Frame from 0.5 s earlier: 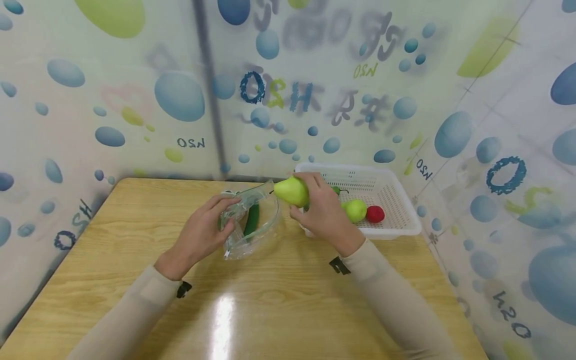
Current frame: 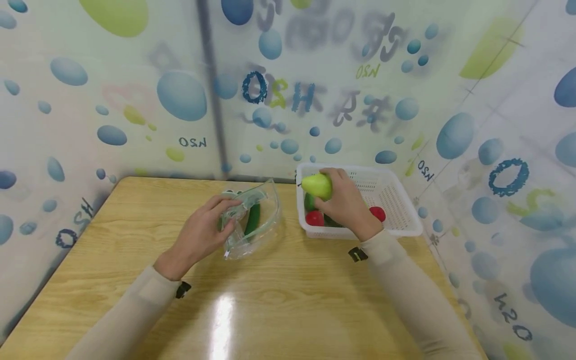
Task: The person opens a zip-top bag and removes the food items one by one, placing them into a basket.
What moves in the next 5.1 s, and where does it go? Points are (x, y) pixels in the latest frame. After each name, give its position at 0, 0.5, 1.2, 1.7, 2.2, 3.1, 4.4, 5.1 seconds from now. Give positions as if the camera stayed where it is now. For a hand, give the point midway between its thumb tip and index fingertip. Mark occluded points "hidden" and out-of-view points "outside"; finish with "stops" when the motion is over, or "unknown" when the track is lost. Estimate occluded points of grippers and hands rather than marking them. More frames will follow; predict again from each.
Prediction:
yellow-green pear: (318, 185) (332, 184) (333, 196) stops
right hand: (315, 185) (330, 183) (330, 187) (322, 185) (282, 193) (247, 226) stops

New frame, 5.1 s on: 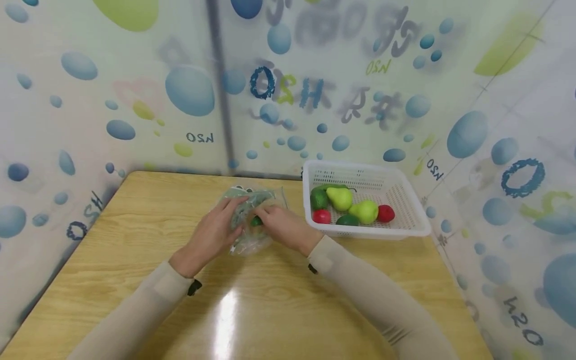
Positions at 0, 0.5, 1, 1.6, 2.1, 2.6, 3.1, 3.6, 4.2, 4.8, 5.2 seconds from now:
dark green cucumber: (256, 220) (259, 213) (268, 205) (277, 184) (304, 167) (328, 160) (346, 164) (356, 176) (364, 196) stops
left hand: (241, 212) (238, 209) (240, 207) (233, 205) (234, 213) (234, 216) (231, 217) (230, 218) (229, 217) (231, 215) (235, 210)
right hand: (250, 221) (253, 216) (259, 208) (274, 186) (300, 169) (326, 165) (344, 171) (353, 182) (358, 186) (344, 181) (320, 184)

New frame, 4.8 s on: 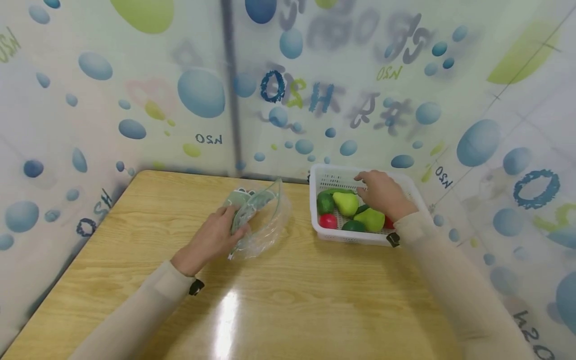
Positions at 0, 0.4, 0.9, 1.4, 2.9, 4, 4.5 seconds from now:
orange persimmon: hidden hidden hidden (246, 224) (252, 227) (262, 221) (280, 211)
right hand: (352, 185) (328, 188) (266, 214) (259, 228) (245, 223) (256, 223) (274, 212)

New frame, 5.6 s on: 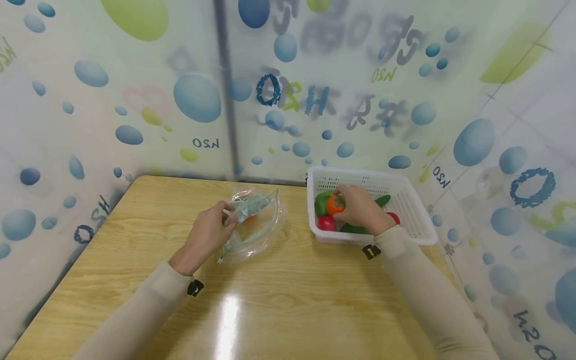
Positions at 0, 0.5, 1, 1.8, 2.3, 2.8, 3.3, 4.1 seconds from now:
orange persimmon: (336, 205) (336, 209) (337, 214) (341, 218) stops
orange persimmon: (252, 213) (252, 213) (252, 213) (252, 213) (252, 213) (252, 213) (244, 219) (247, 226)
right hand: (328, 206) (329, 210) (327, 205) (276, 216) (251, 230) (253, 223) (241, 216) (241, 221)

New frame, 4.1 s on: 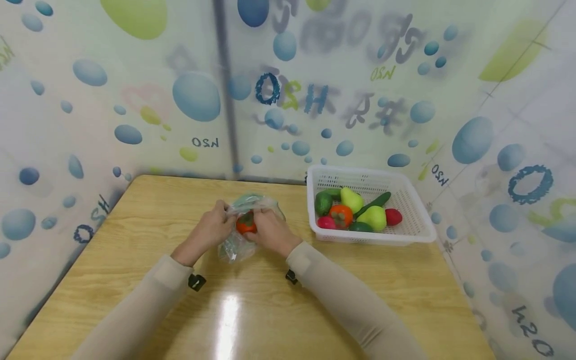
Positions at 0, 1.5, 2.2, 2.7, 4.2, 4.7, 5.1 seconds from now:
orange persimmon: (248, 224) (257, 225) (263, 223) (274, 216) (340, 192) (358, 184) (365, 182)
right hand: (241, 220) (252, 224) (259, 223) (270, 217) (329, 192) (350, 183) (359, 181)

